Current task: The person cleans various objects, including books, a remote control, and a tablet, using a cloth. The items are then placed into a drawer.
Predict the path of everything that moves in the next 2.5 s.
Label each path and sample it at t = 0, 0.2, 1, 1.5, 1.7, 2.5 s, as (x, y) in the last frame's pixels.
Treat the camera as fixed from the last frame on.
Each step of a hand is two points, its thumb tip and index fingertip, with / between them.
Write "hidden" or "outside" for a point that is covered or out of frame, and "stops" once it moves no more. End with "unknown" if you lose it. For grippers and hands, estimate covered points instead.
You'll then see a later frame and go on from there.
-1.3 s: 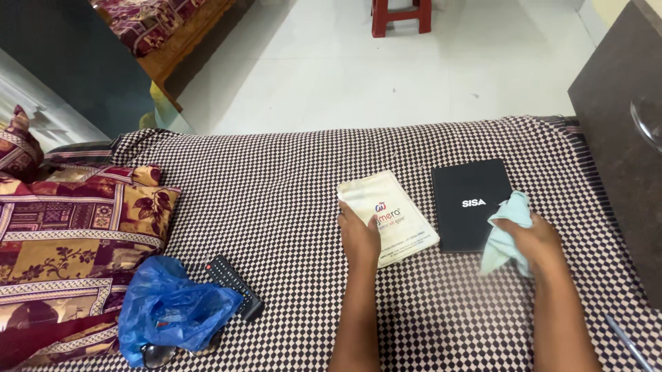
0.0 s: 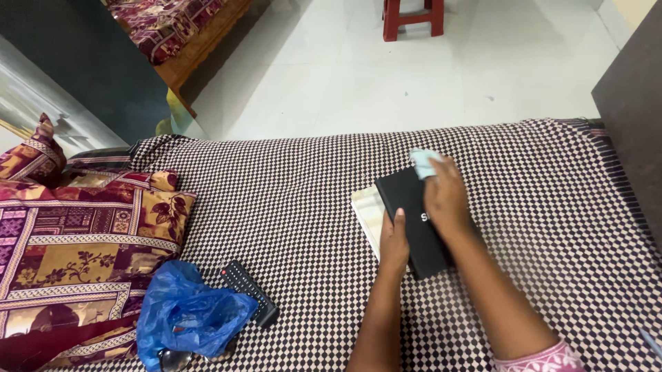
black SISA notebook: (419, 221) (434, 213) (408, 203) (403, 205) (399, 203) (417, 216)
light blue cloth: (425, 163) (380, 184) (471, 213) (389, 239) (425, 190) (439, 206)
left hand: (399, 210)/(399, 198) (396, 209)/(393, 196) (373, 208)/(372, 195) (379, 210)/(385, 200) (385, 212)/(389, 202) (407, 224)/(406, 205)
right hand: (429, 177)/(428, 161) (388, 202)/(378, 186) (452, 214)/(462, 198) (396, 253)/(397, 224) (428, 198)/(436, 179) (447, 222)/(445, 194)

